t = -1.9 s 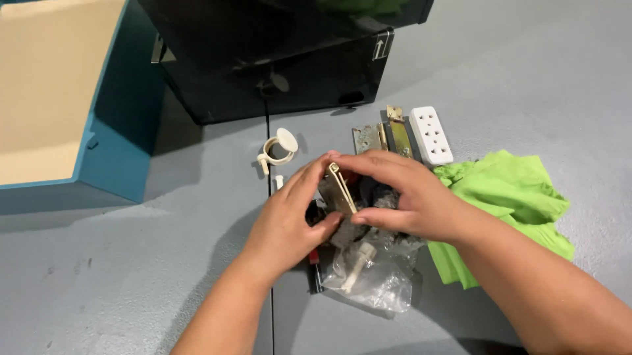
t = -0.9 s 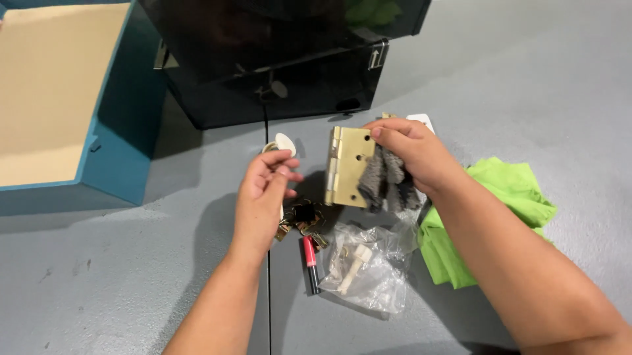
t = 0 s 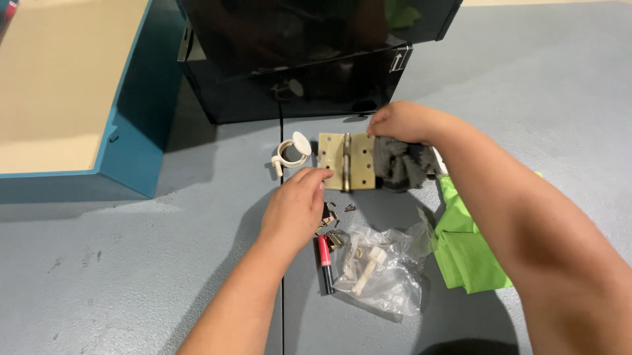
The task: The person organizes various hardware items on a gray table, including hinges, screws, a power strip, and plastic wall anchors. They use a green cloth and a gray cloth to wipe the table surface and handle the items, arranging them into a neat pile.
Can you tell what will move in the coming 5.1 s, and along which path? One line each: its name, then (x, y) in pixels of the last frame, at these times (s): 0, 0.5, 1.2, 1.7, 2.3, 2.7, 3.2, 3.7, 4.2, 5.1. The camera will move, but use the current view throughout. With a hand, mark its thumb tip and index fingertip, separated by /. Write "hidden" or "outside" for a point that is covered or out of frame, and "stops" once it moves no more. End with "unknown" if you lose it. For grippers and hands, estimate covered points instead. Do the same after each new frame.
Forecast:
gray knitted cloth: (405, 164) (451, 201) (462, 181) stops
clear plastic bag: (383, 268) (383, 268) (393, 290) (399, 273) stops
small dark screw: (350, 208) (350, 208) (350, 208) (362, 201) (365, 172) stops
left hand: (320, 184)/(328, 173) (329, 210)/(338, 196) (317, 212)/(323, 217) (328, 208)/(336, 200) (341, 206)/(347, 184) (332, 201)/(347, 182) (329, 201)/(348, 184) (323, 192)/(334, 187) (328, 199)/(337, 200) (310, 191)/(321, 170)
right hand: (373, 133)/(369, 133) (410, 183)/(398, 171) (391, 289)/(384, 272) (367, 204)/(366, 193) (371, 172)/(369, 166) (377, 167)/(363, 158) (380, 174)/(361, 169) (356, 203)/(351, 193) (373, 155)/(370, 149) (347, 209)/(339, 198)

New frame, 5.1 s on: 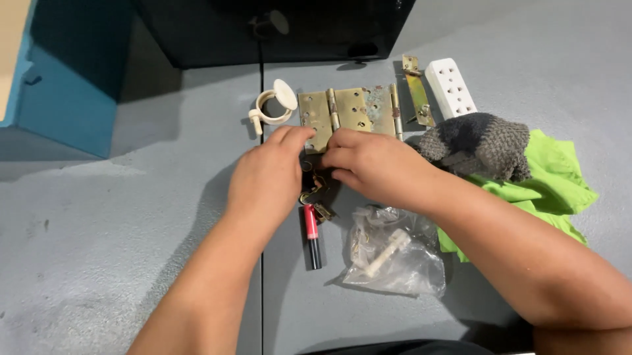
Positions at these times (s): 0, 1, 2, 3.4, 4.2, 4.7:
clear plastic bag: (393, 251) (393, 251) (393, 251) (393, 251) (358, 175) (334, 185)
left hand: (292, 158)/(306, 133) (306, 161)/(316, 143) (301, 166)/(319, 141) (319, 215)/(324, 196) (322, 185)/(315, 158) (308, 169)/(310, 141)
right hand: (335, 179)/(327, 167) (336, 199)/(327, 187) (364, 108)/(354, 112) (379, 176)/(360, 176) (392, 167)/(398, 165) (348, 190)/(342, 165)

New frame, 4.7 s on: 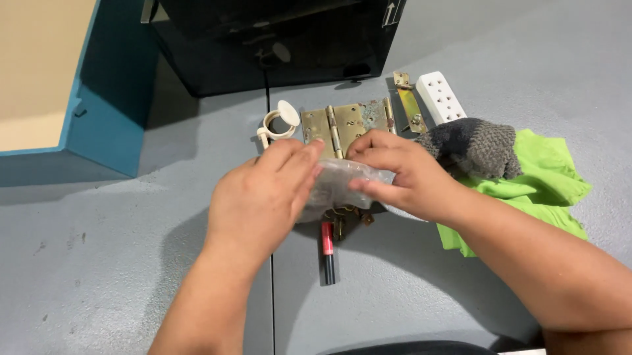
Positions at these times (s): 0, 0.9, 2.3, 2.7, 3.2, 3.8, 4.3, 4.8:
clear plastic bag: (341, 187) (329, 177) (207, 158) (207, 158) (207, 158) (173, 117) (171, 147) (171, 147)
left hand: (316, 173)/(317, 148) (300, 149)/(291, 149) (296, 170)/(296, 166) (301, 168)/(308, 158) (288, 178)/(306, 158) (233, 126)/(174, 97) (284, 150)/(297, 129) (295, 152)/(306, 136)
right hand: (353, 191)/(347, 170) (375, 156)/(361, 136) (326, 211)/(323, 203) (317, 194)/(313, 184) (325, 134)/(314, 129) (321, 142)/(312, 135) (327, 142)/(315, 128) (331, 133)/(324, 128)

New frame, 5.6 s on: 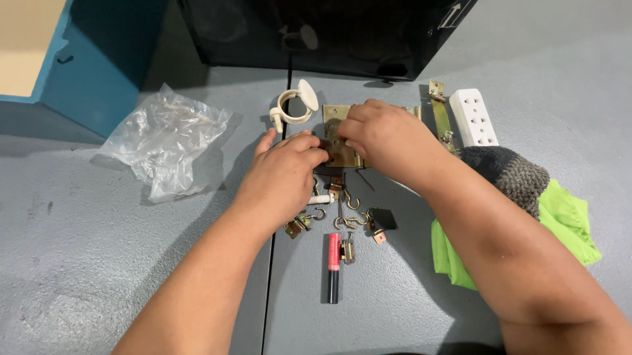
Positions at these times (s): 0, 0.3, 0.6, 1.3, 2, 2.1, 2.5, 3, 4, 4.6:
left hand: (302, 171)/(324, 159) (301, 172)/(323, 159) (301, 173)/(325, 159) (297, 169)/(323, 160) (285, 156)/(300, 148) (288, 157)/(301, 148) (297, 161)/(308, 155) (307, 188)/(312, 179) (293, 186)/(314, 191) (305, 220)/(311, 212)
right hand: (352, 148)/(343, 135) (348, 149)/(341, 137) (338, 132)/(332, 122) (335, 143)/(328, 131) (324, 179)/(315, 167) (325, 201)/(318, 193) (320, 229)/(314, 218) (346, 229)/(329, 214) (345, 208)/(344, 192) (394, 283)/(398, 267)

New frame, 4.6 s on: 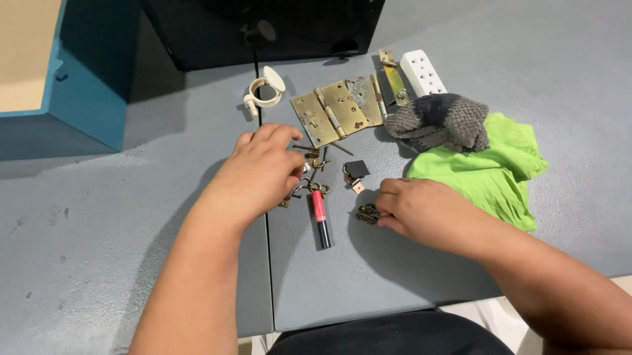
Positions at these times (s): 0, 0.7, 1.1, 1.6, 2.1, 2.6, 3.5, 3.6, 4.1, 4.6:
brass screw hook: hidden (304, 126) (302, 119) (298, 127) (297, 126) (297, 124) (304, 110) stops
left hand: (293, 182)/(298, 175) (299, 136)/(297, 128) (294, 123)/(288, 117) (292, 128)/(291, 122) (289, 123)/(287, 118) (289, 120)/(288, 114) (297, 115)/(295, 109) (290, 114)/(290, 110) (276, 117)/(282, 108) (282, 121)/(284, 100)
right hand: (382, 225)/(384, 212) (365, 104)/(365, 115) (323, 106)/(323, 100) (312, 130)/(306, 120) (316, 135)/(309, 120) (319, 136)/(313, 132) (312, 112)/(311, 105) (316, 102)/(317, 97) (311, 102)/(310, 99) (308, 107)/(309, 101)

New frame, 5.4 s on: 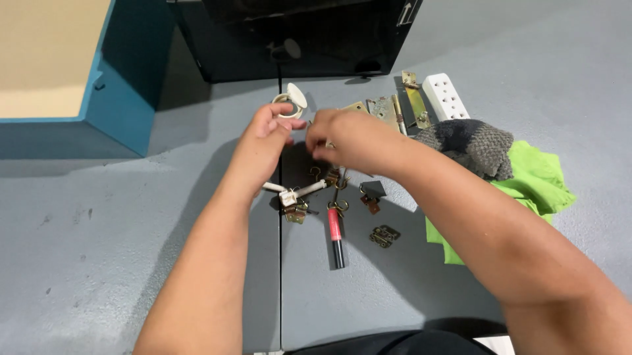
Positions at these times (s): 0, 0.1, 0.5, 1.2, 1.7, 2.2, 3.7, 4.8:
white plastic bolt with large head: (302, 192) (302, 192) (302, 192) (302, 192) (302, 192) (309, 207) (305, 218) (305, 218)
small brass bracket: (333, 177) (333, 177) (333, 177) (333, 177) (333, 177) (333, 177) (347, 161) (362, 135)
left hand: (291, 124)/(294, 107) (290, 119)/(293, 104) (289, 122)/(296, 109) (296, 138)/(304, 122) (291, 133)/(295, 119) (296, 198)/(312, 199) (317, 166)/(324, 161) (321, 181)/(333, 173)
right hand: (318, 150)/(311, 141) (316, 173)/(305, 160) (324, 127)/(322, 119) (314, 113)/(316, 101) (319, 89)/(321, 84) (371, 219)/(363, 210) (357, 166)/(352, 160) (371, 179)/(365, 170)

